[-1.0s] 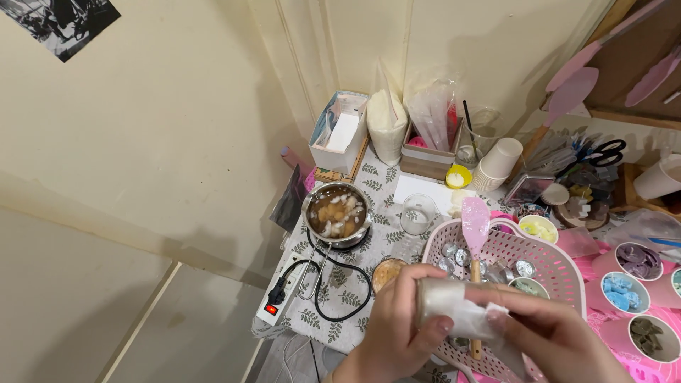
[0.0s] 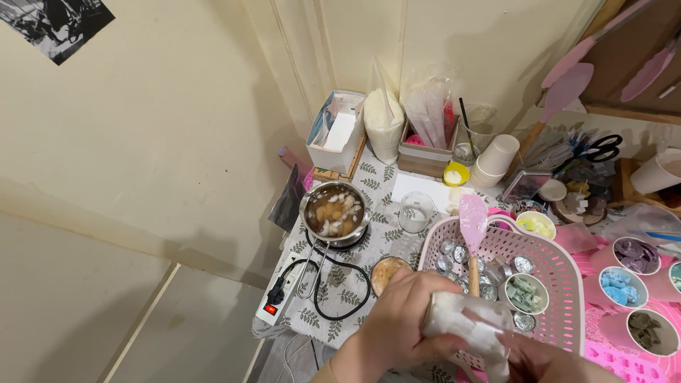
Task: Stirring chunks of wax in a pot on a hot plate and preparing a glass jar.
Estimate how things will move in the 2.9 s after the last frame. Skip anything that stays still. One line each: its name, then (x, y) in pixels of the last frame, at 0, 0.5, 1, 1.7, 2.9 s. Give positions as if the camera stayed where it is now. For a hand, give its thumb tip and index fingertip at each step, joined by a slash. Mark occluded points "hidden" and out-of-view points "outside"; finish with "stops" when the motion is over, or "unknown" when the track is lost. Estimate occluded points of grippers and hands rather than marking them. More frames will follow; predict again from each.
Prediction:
clear glass jar: (468, 321) (467, 326) (471, 323) (460, 304) (461, 310)
white paper tissue: (473, 335) (467, 336) (470, 321) (459, 301) (463, 304)
left hand: (465, 350)/(446, 293) (465, 351)/(452, 295) (462, 322)/(459, 295) (451, 329)/(445, 276) (459, 304)/(449, 287)
right hand: (495, 376)/(470, 328) (494, 371)/(476, 349) (475, 373)/(452, 330) (468, 341)/(436, 339) (465, 357)/(434, 321)

